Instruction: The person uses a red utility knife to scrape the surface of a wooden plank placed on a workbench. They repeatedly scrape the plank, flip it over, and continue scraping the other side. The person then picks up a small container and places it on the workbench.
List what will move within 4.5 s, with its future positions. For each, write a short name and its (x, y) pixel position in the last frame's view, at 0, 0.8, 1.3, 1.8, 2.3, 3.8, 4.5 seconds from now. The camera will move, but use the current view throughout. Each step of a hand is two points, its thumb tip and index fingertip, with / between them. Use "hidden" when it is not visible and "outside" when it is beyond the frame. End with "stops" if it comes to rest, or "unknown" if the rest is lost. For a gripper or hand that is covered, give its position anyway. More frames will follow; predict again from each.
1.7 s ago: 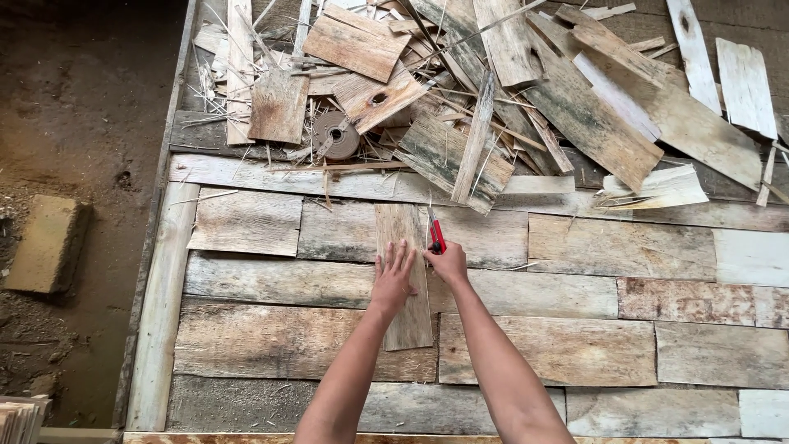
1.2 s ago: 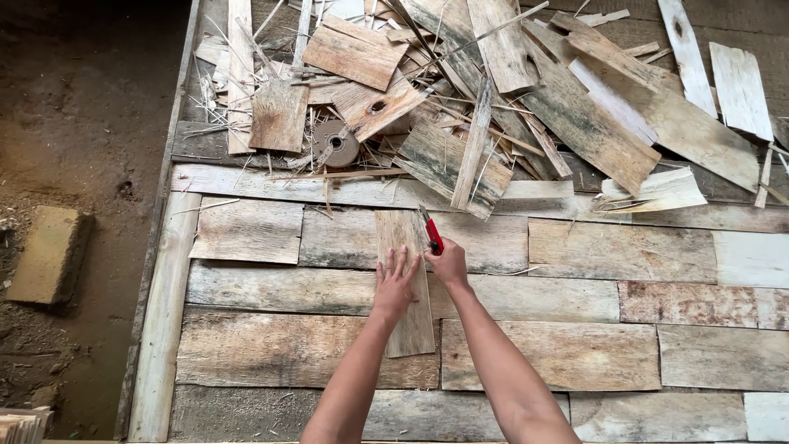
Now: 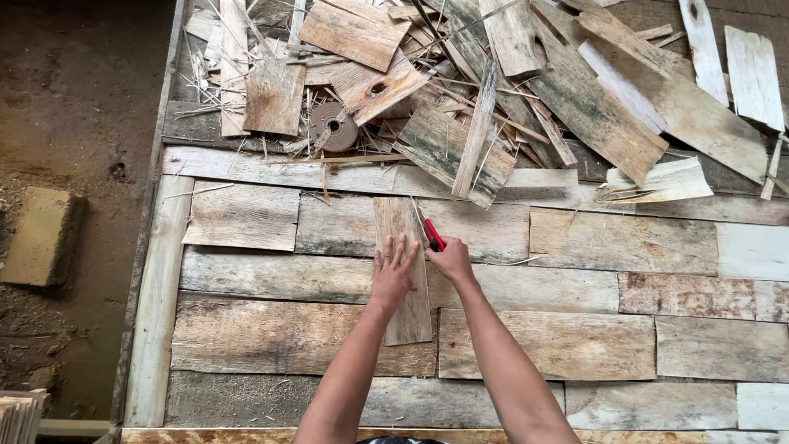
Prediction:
red utility knife: (433, 236) (430, 239) (426, 242) (424, 244) (430, 227) (431, 217) (427, 215)
right hand: (427, 250)/(429, 253) (422, 255)/(426, 257) (421, 258)/(426, 255) (422, 258)/(426, 252) (420, 240)/(425, 240) (420, 232)/(427, 229) (423, 232)/(427, 229)

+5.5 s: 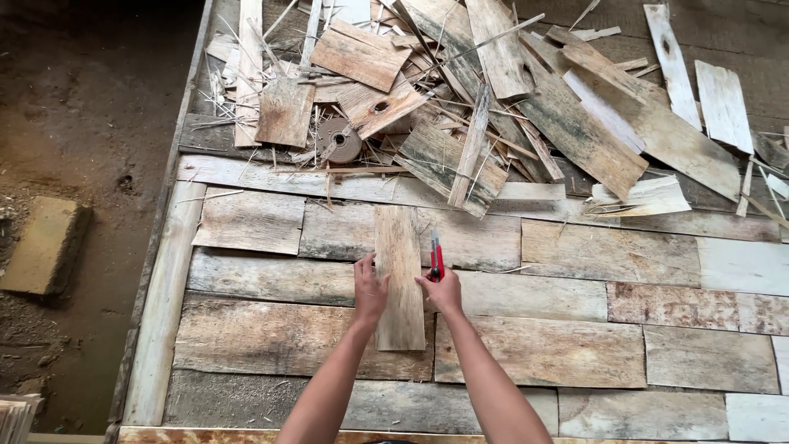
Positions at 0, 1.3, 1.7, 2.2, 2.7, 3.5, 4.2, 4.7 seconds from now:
red utility knife: (436, 258) (411, 311) (349, 368) (390, 348) (389, 359) (372, 365) stops
thin rectangular wooden plank: (399, 277) (340, 347) (258, 354) (247, 392) (261, 385) stops
left hand: (390, 276)/(376, 255) (315, 348)/(323, 339) (255, 347)/(261, 340) (163, 368)/(164, 365) (192, 379)/(188, 362) (192, 384)/(191, 366) (194, 391)/(188, 367) (197, 388)/(196, 369)
right hand: (416, 279)/(425, 277) (379, 355)/(381, 359) (294, 427)/(301, 421) (327, 387)/(350, 379) (345, 394)/(352, 391) (331, 402)/(337, 393) stops

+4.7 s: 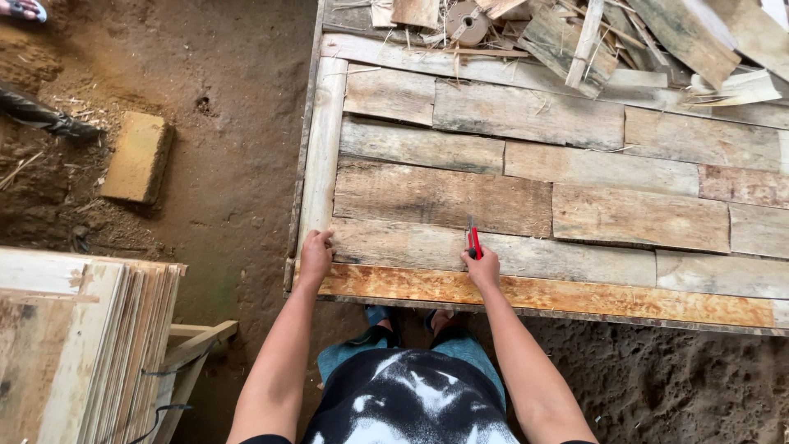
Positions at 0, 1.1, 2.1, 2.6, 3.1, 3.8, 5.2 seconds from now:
red utility knife: (475, 244) (481, 272) (616, 284) (709, 195) outside outside outside
left hand: (335, 250)/(334, 233) (409, 277)/(411, 271) (631, 302)/(624, 298) (771, 192)/(763, 184) (763, 191)/(755, 165) (775, 215)/(775, 173) (774, 212)/(777, 172)
right hand: (461, 255)/(464, 251) (482, 282)/(491, 275) (663, 389)/(652, 395) unknown

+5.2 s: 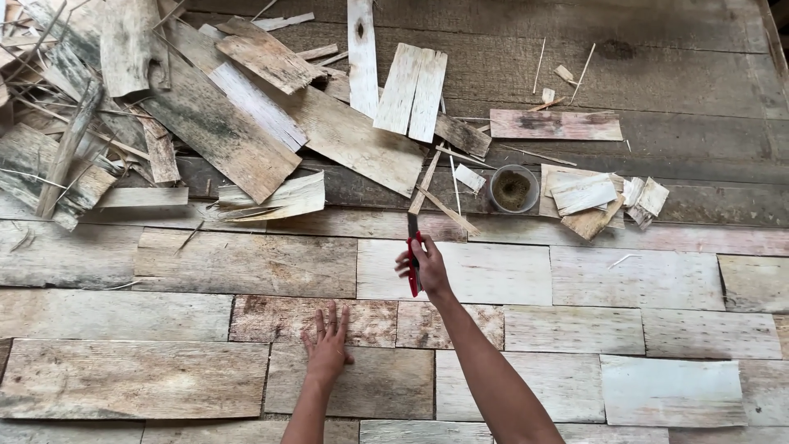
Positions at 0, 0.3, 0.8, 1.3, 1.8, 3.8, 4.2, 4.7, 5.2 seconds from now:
red utility knife: (414, 253) (417, 266) (420, 263) (404, 171) (402, 143) stops
small round plastic container: (513, 189) (513, 189) (513, 189) (513, 189) (517, 201) outside outside outside outside
left hand: (343, 357)/(345, 306) (345, 358)/(345, 306) (342, 359)/(345, 307) (343, 361)/(343, 307) (346, 364)/(343, 312) outside outside outside outside
right hand: (413, 242)/(412, 247) (421, 234)/(413, 253) (423, 220)/(414, 247) (449, 178)/(459, 173) (516, 225)/(519, 222) outside outside outside outside

